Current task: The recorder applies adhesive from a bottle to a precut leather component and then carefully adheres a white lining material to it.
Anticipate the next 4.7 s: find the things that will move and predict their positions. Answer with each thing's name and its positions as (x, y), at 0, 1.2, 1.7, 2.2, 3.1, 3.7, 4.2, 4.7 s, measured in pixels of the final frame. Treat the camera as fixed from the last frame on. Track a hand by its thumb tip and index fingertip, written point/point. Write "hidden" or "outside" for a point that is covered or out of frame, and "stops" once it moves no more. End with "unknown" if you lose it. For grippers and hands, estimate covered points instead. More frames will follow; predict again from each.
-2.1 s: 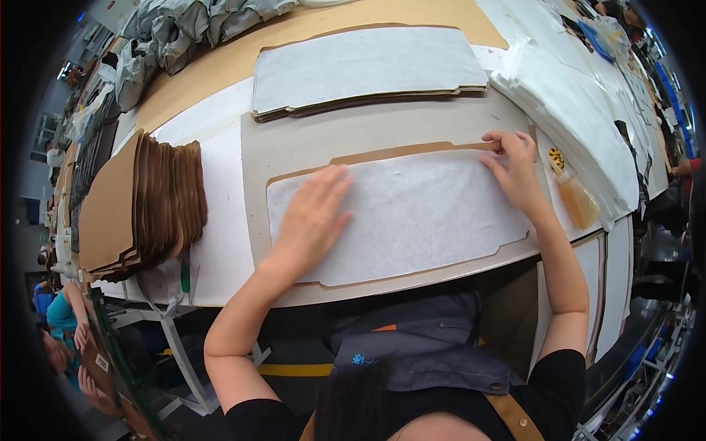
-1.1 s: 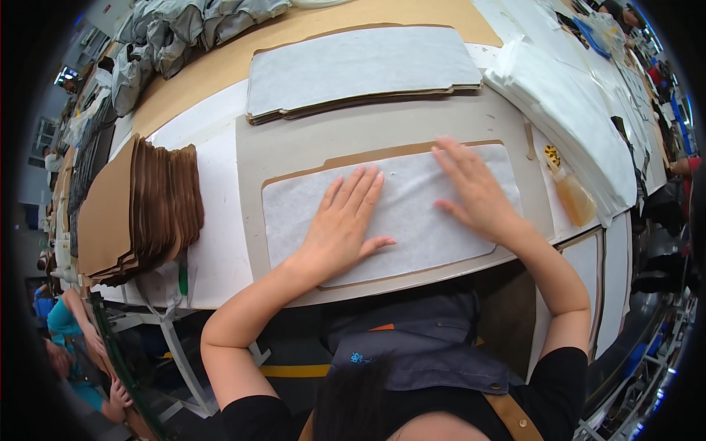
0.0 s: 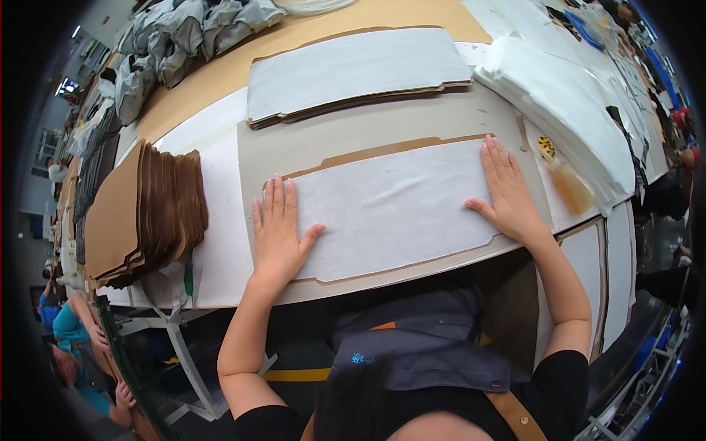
brown leather panel with white lining: (393, 207) (393, 207) (393, 207) (392, 210) (381, 157) (357, 51) (355, 66) (363, 64)
left hand: (322, 226)/(288, 183) (403, 217)/(398, 167) (303, 215)/(273, 178) (269, 194)/(238, 169) (254, 193)/(256, 197) (249, 72)/(252, 80) (255, 85)/(257, 93) (267, 85)/(264, 95)

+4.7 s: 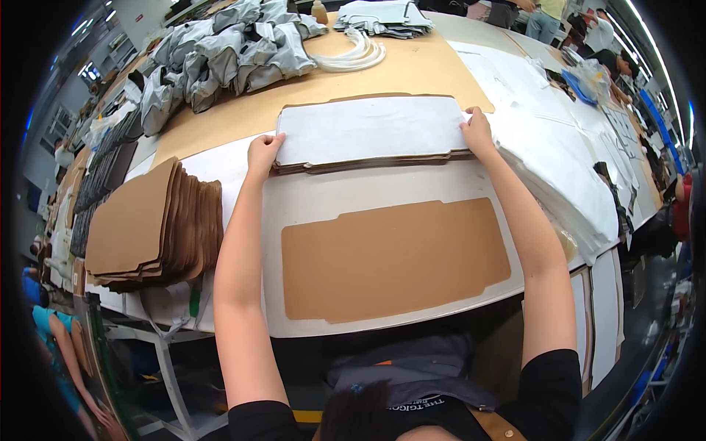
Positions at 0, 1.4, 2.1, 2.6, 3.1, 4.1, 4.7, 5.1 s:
glue squeeze bottle: (567, 245) (544, 231) (526, 232) (525, 230) (523, 231) (467, 241) (376, 254) (327, 260)
left hand: (283, 136)/(279, 144) (248, 183)/(252, 190) (248, 188)/(250, 187) (248, 189)/(250, 187) (248, 189)/(251, 187) (250, 189)/(253, 187) (255, 187)/(256, 186) (257, 187)/(257, 186)
right hand: (461, 123)/(468, 110) (564, 233)/(569, 217) (538, 230)/(554, 215) (538, 228)/(553, 216) (535, 230)/(552, 217) (483, 243)/(507, 220) (408, 256)/(436, 222) (367, 261)/(389, 224)

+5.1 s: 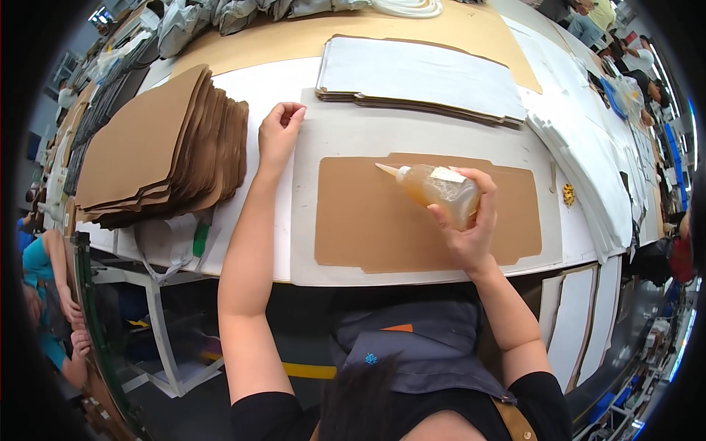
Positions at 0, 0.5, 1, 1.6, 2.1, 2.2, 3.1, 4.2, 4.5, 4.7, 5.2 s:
glue squeeze bottle: (437, 190) (384, 179) (390, 142) (382, 167) (409, 212) (479, 165) (578, 168) (589, 202) (583, 194) (583, 199) (586, 230)
left hand: (301, 109)/(300, 109) (306, 108)/(305, 109) (308, 107)/(307, 109) (308, 109)/(307, 110) (308, 108)/(307, 107) (308, 108)/(306, 107) (291, 103)/(289, 126) stops
right hand: (430, 206)/(463, 172) (380, 196)/(404, 152) (400, 146)/(409, 105) (391, 173)/(395, 129) (432, 212)/(423, 161) (516, 160)/(481, 144) (591, 167)/(594, 153) (607, 206)/(605, 188) (598, 193)/(597, 176) (599, 198)/(598, 180) (603, 229)/(600, 207)

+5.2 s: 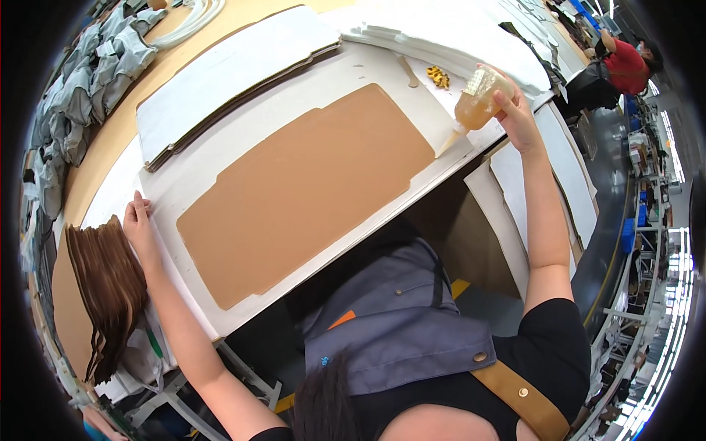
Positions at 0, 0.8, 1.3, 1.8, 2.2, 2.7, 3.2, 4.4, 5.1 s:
glue squeeze bottle: (480, 101) (494, 180) (483, 195) (448, 232) (391, 266) (328, 294) (282, 306) (471, 97) (448, 106)
left hand: (137, 193)/(148, 207) (137, 189)/(149, 202) (137, 189)/(149, 203) (139, 187)/(152, 198) (142, 181)/(153, 191) (146, 177)/(155, 186) (139, 176)/(150, 182) (128, 199)/(143, 209) (131, 199)/(144, 200)
right hand: (499, 89)/(485, 69) (509, 185)/(531, 169) (496, 202)/(522, 176) (459, 249)/(497, 205) (394, 297)/(444, 232) (340, 331)/(366, 265) (302, 338)/(301, 272) (499, 98)/(472, 91) (505, 47)/(507, 42)

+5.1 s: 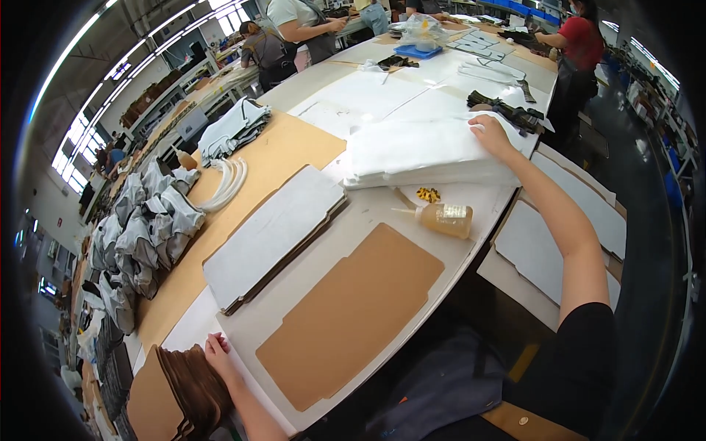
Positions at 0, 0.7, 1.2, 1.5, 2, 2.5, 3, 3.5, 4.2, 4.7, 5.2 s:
white lining sheet: (425, 140) (416, 144) (423, 138) (437, 142) (434, 145) (433, 143) (429, 141) (430, 145) (357, 186) (260, 338) (329, 323)
left hand: (209, 333)/(220, 335) (291, 199)/(297, 203) (388, 149)/(384, 139) (410, 133)/(413, 123) (351, 136)/(352, 135) (349, 171)/(357, 165) (349, 171)/(353, 152) (365, 161)/(355, 151) (331, 166)/(323, 162) (180, 404)/(169, 391) (255, 382)/(254, 376)
right hand: (471, 127)/(471, 121) (456, 119)/(461, 116) (458, 121)/(461, 117) (466, 128)/(468, 119) (503, 120)/(504, 118) (509, 148)/(504, 145) (518, 143)/(512, 133) (507, 145)/(506, 136) (408, 267)/(389, 267) (349, 244)/(347, 242) (404, 232)/(395, 225)

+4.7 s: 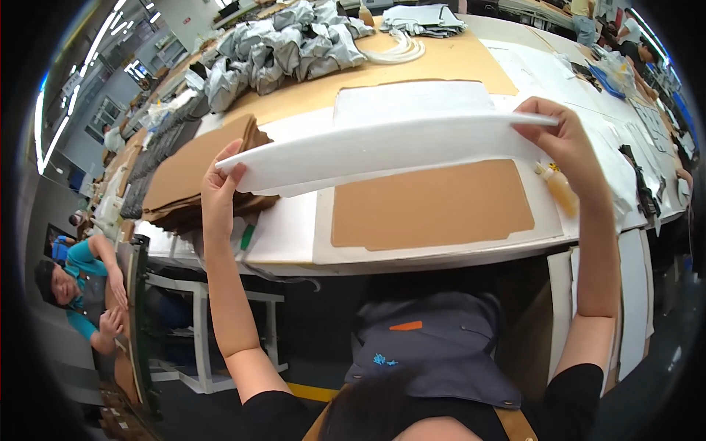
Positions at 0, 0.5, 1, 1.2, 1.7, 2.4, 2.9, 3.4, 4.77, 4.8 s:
white lining sheet: (386, 146) (428, 194) (431, 223) (430, 224) (431, 225) (435, 225) stops
left hand: (243, 162)/(241, 147) (322, 196)/(323, 192) (337, 219)/(329, 226) (336, 223)/(327, 229) (339, 225)/(327, 231) (336, 224)/(328, 228) (337, 224)/(328, 229) (342, 226)/(332, 227) (415, 277)/(411, 223) (421, 284)/(419, 229)
right hand: (518, 128)/(517, 126) (532, 177)/(528, 170) (532, 209)/(530, 203) (531, 211)/(530, 205) (531, 210)/(530, 204) (526, 211)/(527, 204) stops

